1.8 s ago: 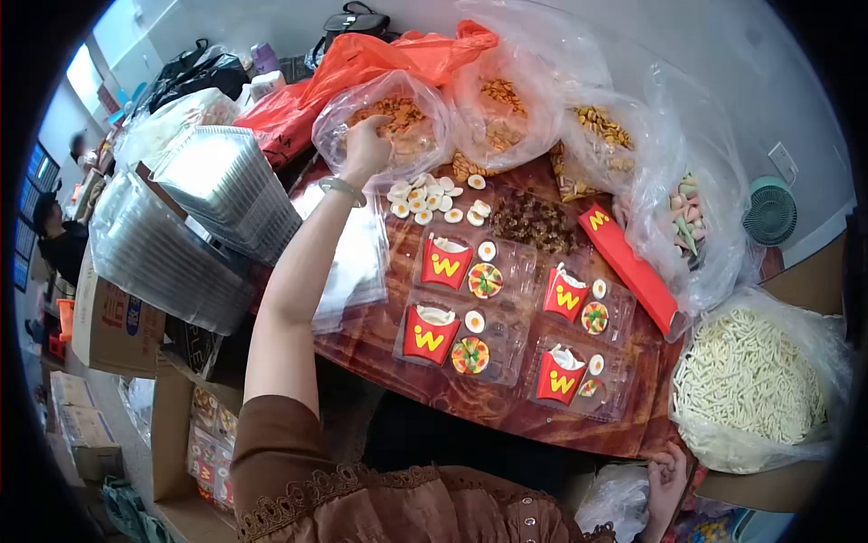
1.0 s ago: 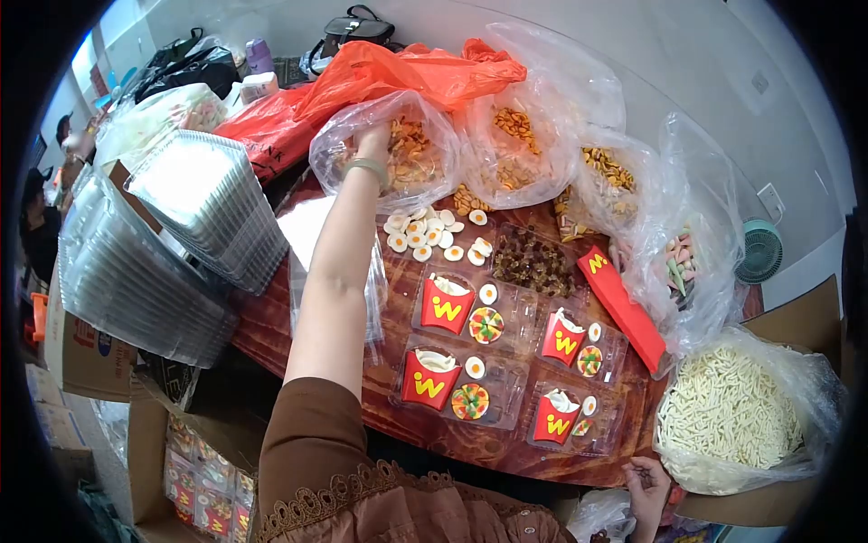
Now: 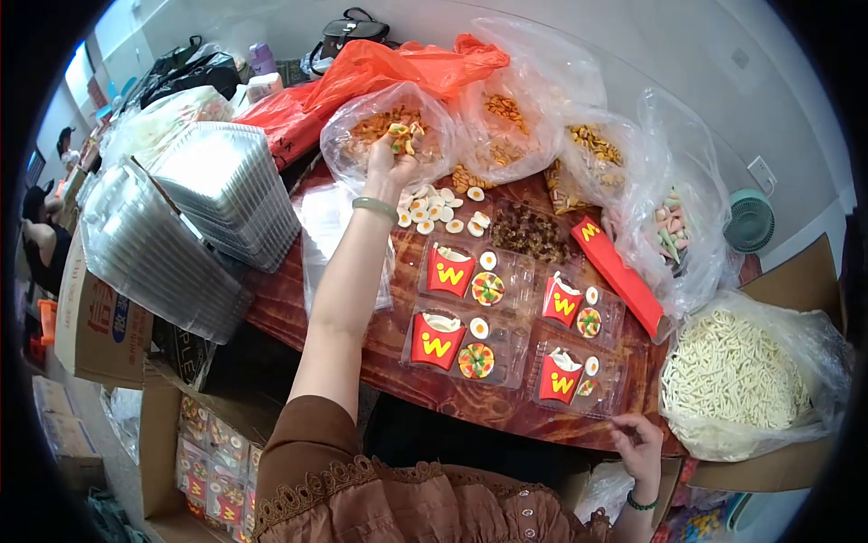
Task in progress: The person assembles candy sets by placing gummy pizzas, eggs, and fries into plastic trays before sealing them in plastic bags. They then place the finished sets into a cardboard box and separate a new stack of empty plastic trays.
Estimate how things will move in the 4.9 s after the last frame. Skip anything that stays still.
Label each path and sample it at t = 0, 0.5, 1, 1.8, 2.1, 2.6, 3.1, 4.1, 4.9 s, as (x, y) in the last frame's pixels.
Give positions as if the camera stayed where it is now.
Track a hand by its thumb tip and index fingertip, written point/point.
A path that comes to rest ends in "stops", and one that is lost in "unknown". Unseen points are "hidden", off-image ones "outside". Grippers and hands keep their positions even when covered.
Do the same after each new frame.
handful of gummy pizza slices: (401, 137) (549, 374) (558, 404) (558, 411) (561, 412) (558, 409) (561, 419) stops
gummy pizza slice: hidden hidden hidden (584, 412) (602, 403) (584, 403) (600, 402) (587, 394) hidden
left hand: (392, 128)/(401, 123) (552, 340)/(573, 343) (557, 382)/(573, 392) (563, 391)/(577, 395) (566, 394)/(578, 395) (562, 389)/(576, 392) (574, 400)/(583, 404) stops
right hand: (615, 431)/(617, 420) (566, 364)/(567, 350) (594, 401)/(594, 397) (588, 422)/(588, 412) (604, 409)/(609, 398) (591, 409)/(595, 402) (610, 403)/(610, 399) (593, 382)/(599, 380) (595, 388)/(597, 382)

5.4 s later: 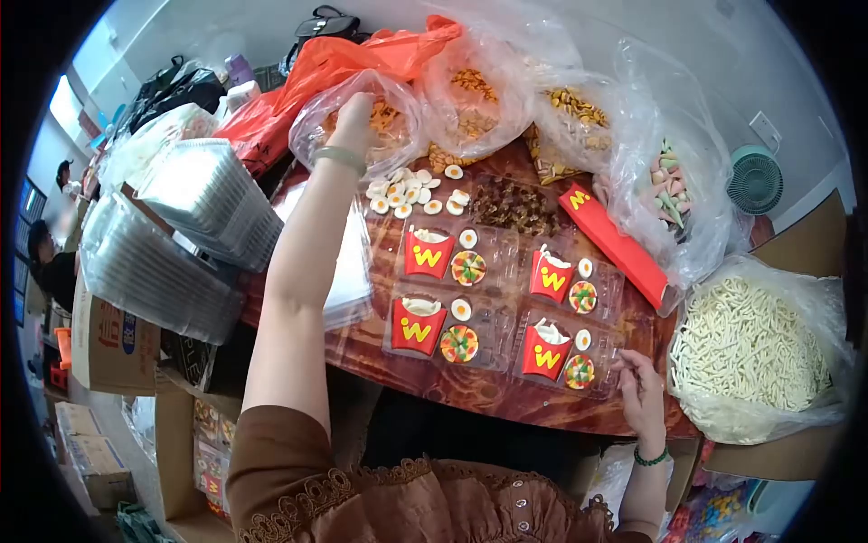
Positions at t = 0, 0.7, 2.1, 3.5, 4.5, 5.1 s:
handful of orange gummy burgers: hidden hidden (514, 252) (473, 236) (436, 291) (449, 325)
left hand: (379, 92)/(390, 93) (464, 98)/(469, 96) (521, 222)/(542, 219) (476, 214)/(485, 219) (430, 264)/(463, 262) (452, 294)/(476, 290)
right hand: (635, 364)/(619, 362) (666, 380)/(661, 372) (561, 265)/(564, 239) (490, 239)/(489, 222) (490, 254)/(492, 244) (490, 234)/(493, 229)

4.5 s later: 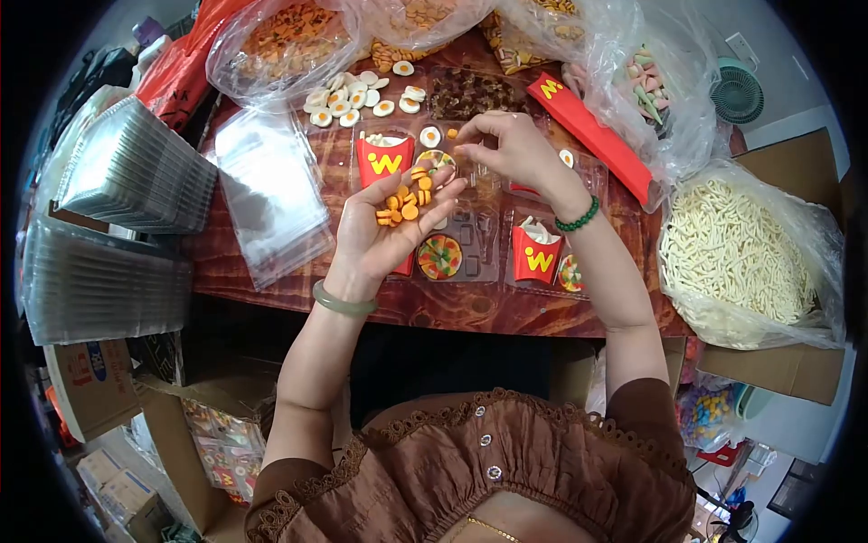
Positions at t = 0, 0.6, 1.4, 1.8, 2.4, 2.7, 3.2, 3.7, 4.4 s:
handful of orange gummy burgers: (406, 200) (427, 239) (434, 242) (412, 280) (474, 248) (521, 240) (540, 216) (564, 227) (587, 250)
pair of orange gummy burgers: hidden hidden (454, 221) (466, 205) (459, 211) stops
pair of orange gummy burgers: hidden hidden hidden hidden hidden (542, 230) (583, 164) stops
left hand: (394, 169)/(433, 161) (426, 200)/(453, 193) (437, 202)/(459, 207) (399, 238)/(441, 239) (470, 212)/(502, 206) (527, 205)/(550, 205) (549, 184)/(570, 188) (577, 200)/(592, 204) (603, 221)/(617, 231)
right hand: (463, 149)/(463, 138) (456, 129)/(459, 123) (466, 224)/(464, 210) (463, 214)/(473, 203) (506, 256)/(502, 239) (558, 241)/(560, 229) (586, 163)/(589, 158) (588, 231)/(581, 213) (604, 243)/(602, 232)

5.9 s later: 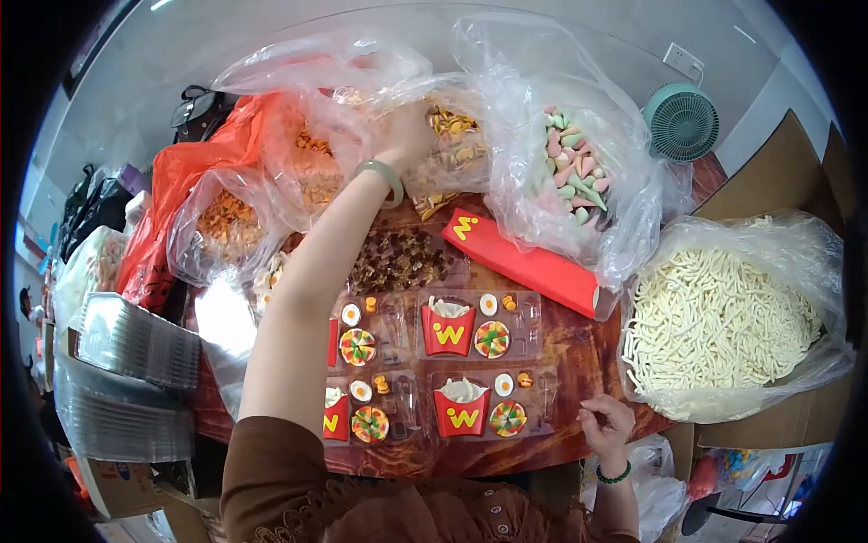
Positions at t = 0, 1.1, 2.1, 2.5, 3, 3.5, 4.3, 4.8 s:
handful of gummy hot dogs: hidden (462, 241) (451, 369) (447, 389) (448, 398) (461, 420) (465, 448) (424, 429)
gummy hot dog: hidden hidden hidden (471, 385) (514, 322) stops
gummy hot dog: hidden hidden hidden hidden hidden (473, 396) (524, 404) hidden
left hand: (436, 120)/(429, 112) (451, 207)/(471, 211) (434, 347)/(455, 339) (431, 365)/(444, 351) (441, 369)/(455, 361) (462, 390)/(484, 389) (461, 420)/(489, 414) (410, 404)/(432, 387)
right hand: (580, 410)/(584, 406) (565, 393)/(569, 379) (472, 397)/(473, 391) (482, 390)/(480, 377) (518, 320)/(521, 312) (488, 399)/(482, 385) (527, 405)/(530, 397) (448, 427)/(448, 420)

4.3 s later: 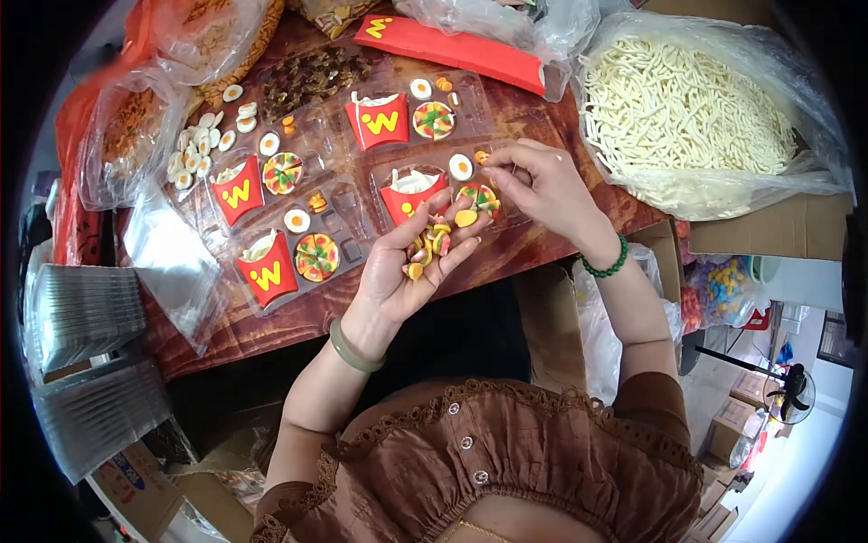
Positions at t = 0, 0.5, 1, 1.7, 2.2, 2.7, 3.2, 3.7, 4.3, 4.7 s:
handful of gummy hot dogs: (434, 242) (377, 229) (301, 243) (297, 285) (312, 295) hidden hidden hidden hidden hidden
gummy hot dog: hidden (397, 208) (345, 173) (296, 142) stops
gummy hot dog: hidden hidden hidden (308, 197) (318, 212) (327, 224) stops
handful of brown cola gummies: hidden hidden hidden hidden hidden hidden hidden (293, 63) (304, 144) (332, 211)
left hand: (419, 203)/(452, 190) (349, 196)/(373, 175) (266, 215)/(306, 191) (270, 252)/(302, 234) (289, 259)/(313, 249) outside (278, 50)/(281, 47) (278, 43)/(303, 33) (281, 120)/(302, 108) (301, 179)/(333, 163)
right hand: (495, 172)/(495, 162) (403, 206)/(400, 196) (293, 142)/(303, 133) (309, 193)/(308, 187) (329, 219)/(335, 214) (418, 121)/(417, 106) (321, 74)/(332, 52) (291, 61)/(292, 47) (301, 121)/(299, 109) (319, 183)/(323, 172)

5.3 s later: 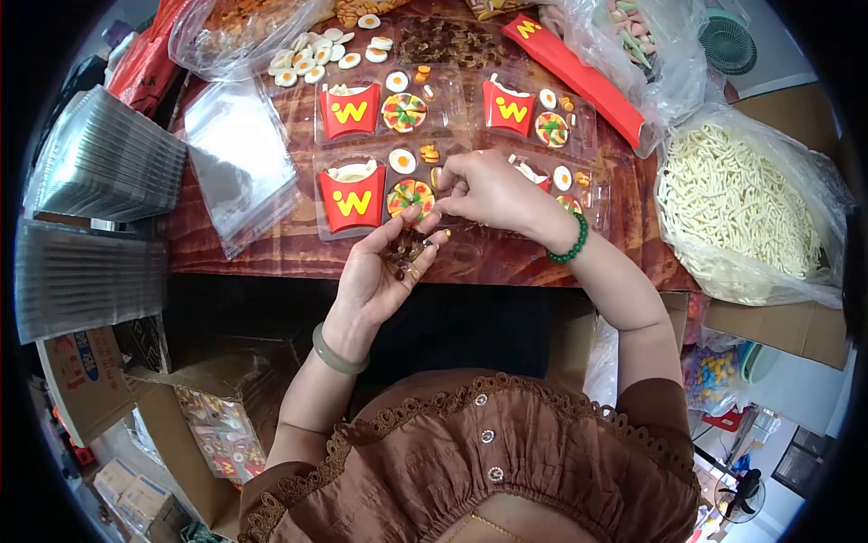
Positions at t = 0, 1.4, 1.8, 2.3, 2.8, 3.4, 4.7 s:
handful of brown cola gummies: (403, 251) (461, 250) (524, 263) (503, 253) (422, 206) (376, 170) (343, 175)
brown cola gummy: hidden hidden hidden hidden (450, 196) (432, 110) (437, 113)
left hand: (393, 216)/(417, 208) (452, 206)/(488, 199) (525, 222)/(558, 224) (500, 210)/(534, 207) (417, 165)/(445, 158) (371, 131)/(393, 121) (334, 135)/(356, 123)
right hand: (442, 212)/(451, 202) (528, 228)/(518, 224) (651, 316)/(645, 315) (546, 250)/(540, 235) (475, 195)/(470, 183) (442, 115)/(446, 107) (442, 113)/(447, 104)

